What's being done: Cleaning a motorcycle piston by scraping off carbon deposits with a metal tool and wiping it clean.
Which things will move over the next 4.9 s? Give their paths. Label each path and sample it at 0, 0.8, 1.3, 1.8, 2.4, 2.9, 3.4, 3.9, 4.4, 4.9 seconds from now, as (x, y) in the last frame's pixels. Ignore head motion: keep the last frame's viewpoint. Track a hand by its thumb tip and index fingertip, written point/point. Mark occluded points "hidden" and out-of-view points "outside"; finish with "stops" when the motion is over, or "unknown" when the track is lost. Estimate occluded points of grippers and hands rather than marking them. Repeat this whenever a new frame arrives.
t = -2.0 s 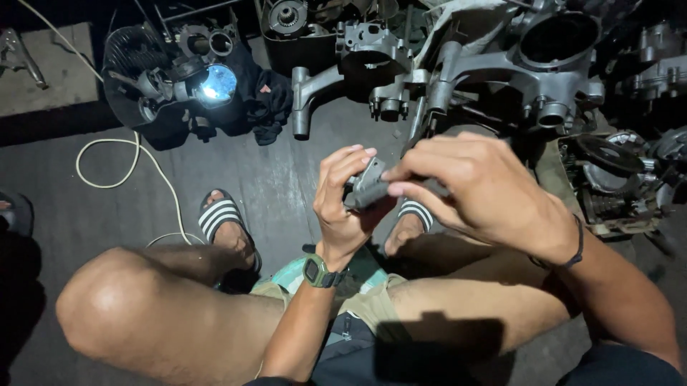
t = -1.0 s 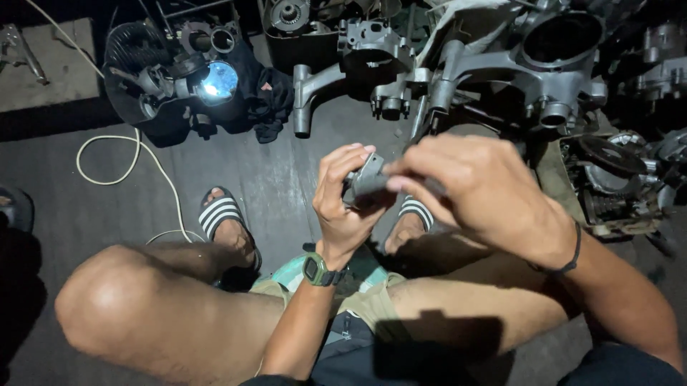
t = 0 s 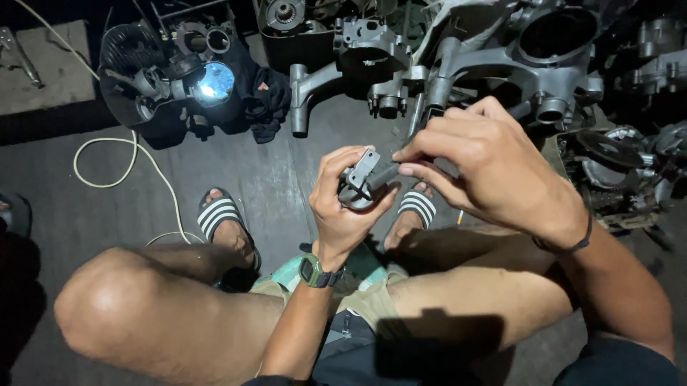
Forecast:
rounded gray metal engine part: (362, 180) (367, 180) (371, 181) (369, 180) (361, 172) (364, 171) (364, 170) (361, 167) (357, 165) (355, 163)
flat metal scraping tool: (421, 159) (423, 146) (421, 148) (423, 147) (438, 163) (437, 160) (432, 160) (430, 159) (432, 155) (423, 158)
right hand: (409, 171)/(411, 161) (416, 156)/(420, 150) (408, 172)/(414, 162) (414, 165)/(424, 159) (402, 189)/(413, 179) (392, 184)/(404, 174) (387, 183)/(402, 171) (389, 181)/(403, 166) (386, 175)/(403, 163) (388, 166)/(405, 157)

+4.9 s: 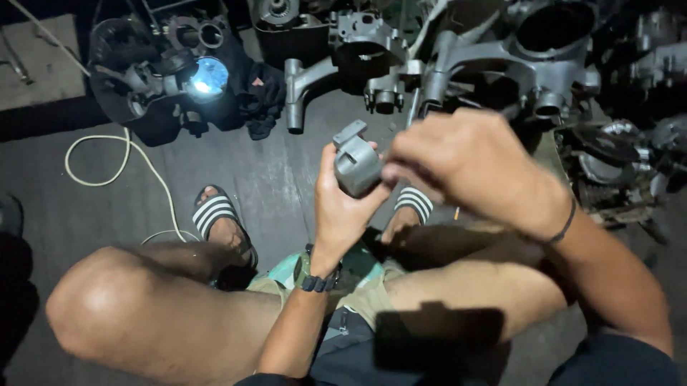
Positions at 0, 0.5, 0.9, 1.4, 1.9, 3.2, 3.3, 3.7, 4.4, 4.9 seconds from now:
rounded gray metal engine part: (356, 161) (368, 171) (376, 188) (378, 189) (388, 197) (366, 185) stops
flat metal scraping tool: (426, 157) (436, 133) (443, 139) (446, 149) (451, 153) (449, 121) (434, 145) (458, 115) (451, 129) (444, 134)
left hand: (390, 188)/(359, 141) (395, 201)/(363, 145) (402, 222)/(381, 162) (398, 230)/(395, 164) (365, 199)/(406, 161) (351, 171)/(384, 140) (354, 172)/(388, 142) (354, 172)/(386, 138) (355, 179)/(383, 140) (356, 177)/(379, 137)
right hand: (390, 164)/(407, 155) (399, 170)/(402, 161) (417, 175)/(414, 172) (399, 188)/(425, 177) (411, 180)/(454, 163) (397, 147)/(438, 136) (380, 176)/(422, 161) (409, 131)/(441, 130) (417, 131)/(439, 150) (388, 150)/(425, 154)

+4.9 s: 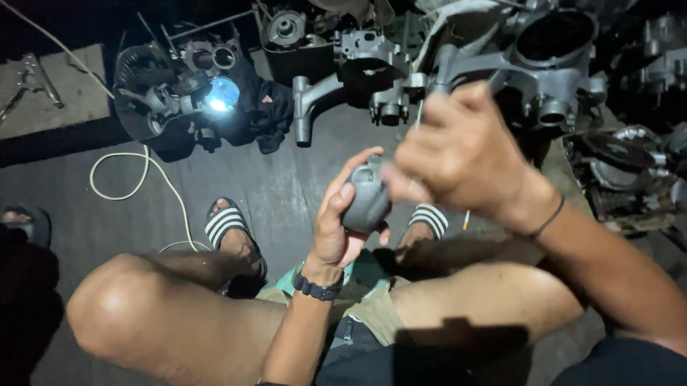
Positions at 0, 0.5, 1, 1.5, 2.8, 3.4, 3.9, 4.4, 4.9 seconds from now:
rounded gray metal engine part: (366, 195) (366, 195) (366, 197) (366, 200) (372, 215) (367, 221) (368, 210) (364, 201) (366, 199)
flat metal scraping tool: (435, 145) (434, 143) (421, 160) (420, 166) (440, 141) (419, 177) (419, 175) (420, 165) (426, 151)
left hand: (352, 188)/(376, 149) (350, 184)/(378, 147) (348, 182)/(378, 150) (353, 185)/(382, 152) (351, 194)/(387, 177) (356, 197)/(391, 184) (353, 187)/(387, 168) (347, 179)/(383, 156) (345, 178)/(378, 151)
right hand: (382, 161)/(418, 164) (385, 154)/(419, 162) (384, 163)/(417, 173) (383, 167)/(420, 178) (396, 150)/(434, 157) (384, 174)/(419, 184) (382, 175)/(413, 182) (379, 166)/(413, 173) (383, 159)/(411, 165)

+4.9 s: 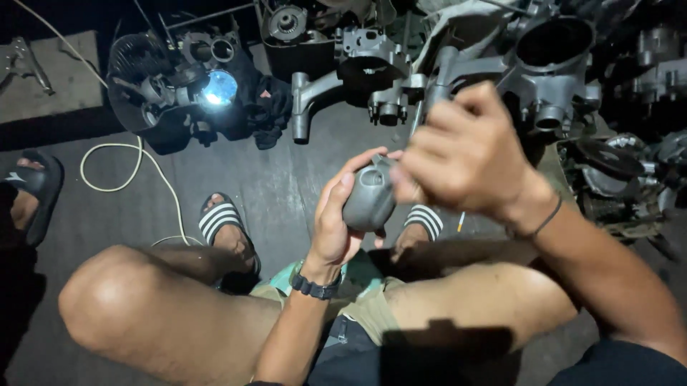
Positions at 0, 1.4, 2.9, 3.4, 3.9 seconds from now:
rounded gray metal engine part: (369, 195) (370, 186) (369, 185) (374, 185) (365, 181)
flat metal scraping tool: (434, 148) (452, 125) (442, 126) (447, 131) (438, 124)
left hand: (349, 174)/(382, 148) (340, 173)/(366, 137) (361, 176)/(362, 138) (369, 181)/(364, 138) (360, 177)/(349, 134)
right hand: (389, 155)/(417, 162) (396, 127)/(431, 146) (379, 138)/(416, 147) (381, 146)/(419, 154) (373, 134)/(416, 140)

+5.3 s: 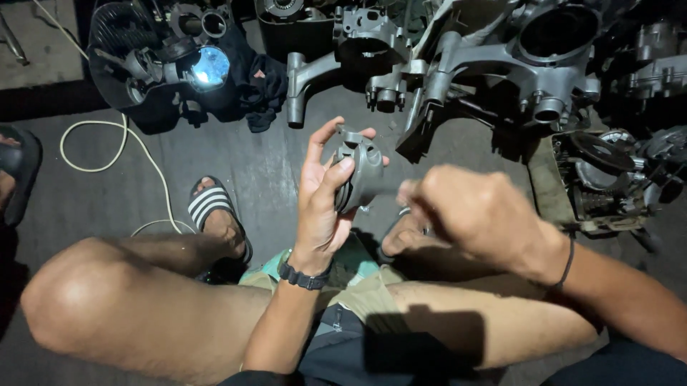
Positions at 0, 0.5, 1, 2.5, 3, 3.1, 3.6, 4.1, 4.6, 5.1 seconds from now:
rounded gray metal engine part: (357, 169) (363, 175) (364, 177) (360, 178) (364, 185) (366, 186) (368, 187) (369, 186) (367, 182) (366, 181)
flat metal scraping tool: (424, 193) (409, 205) (403, 210) (416, 179) (422, 165) (420, 176) (422, 176) (423, 173) (421, 171) (421, 165)
left hand: (350, 167)/(339, 120) (355, 175)/(346, 124) (357, 175)/(353, 125) (357, 179)/(348, 129) (372, 189)/(360, 136) (374, 191)/(364, 139) (378, 194)/(370, 142) (379, 193)/(370, 139) (376, 189)/(366, 138) (373, 188)/(365, 137)
right hand: (392, 235)/(422, 200) (399, 215)/(416, 213) (391, 229)/(399, 213) (394, 193)/(427, 186) (405, 188)/(426, 162) (397, 201)/(413, 179) (398, 194)/(418, 179) (401, 189)/(423, 175) (400, 186)/(421, 170) (420, 167)/(423, 163)

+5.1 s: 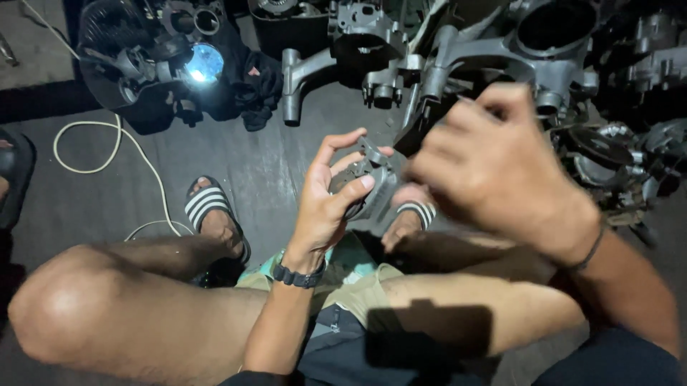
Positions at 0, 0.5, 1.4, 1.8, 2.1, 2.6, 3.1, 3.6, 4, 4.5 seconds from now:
rounded gray metal engine part: (362, 180) (362, 182) (364, 185) (361, 183) (358, 184) (355, 181) (354, 177) (350, 177) stops
flat metal scraping tool: (416, 164) (413, 161) (404, 172) (408, 161) (398, 177) (394, 175) (395, 173) (392, 178) (404, 160) (403, 165)
left hand: (369, 187)/(360, 135) (351, 167)/(364, 135) (360, 174)/(363, 140) (355, 169)/(357, 136) (353, 170)/(356, 138) (345, 163)/(347, 132) (341, 160)/(343, 129) (334, 160)/(335, 128) (327, 155)/(329, 125) (324, 155)/(327, 125)
right hand: (416, 166)/(419, 161) (401, 170)/(417, 163) (382, 206)/(408, 180) (383, 186)/(412, 165) (373, 200)/(401, 180) (366, 201)/(397, 179) (366, 201)/(398, 179) (363, 206)/(392, 186) (388, 173)/(403, 156) (385, 177)/(402, 168)

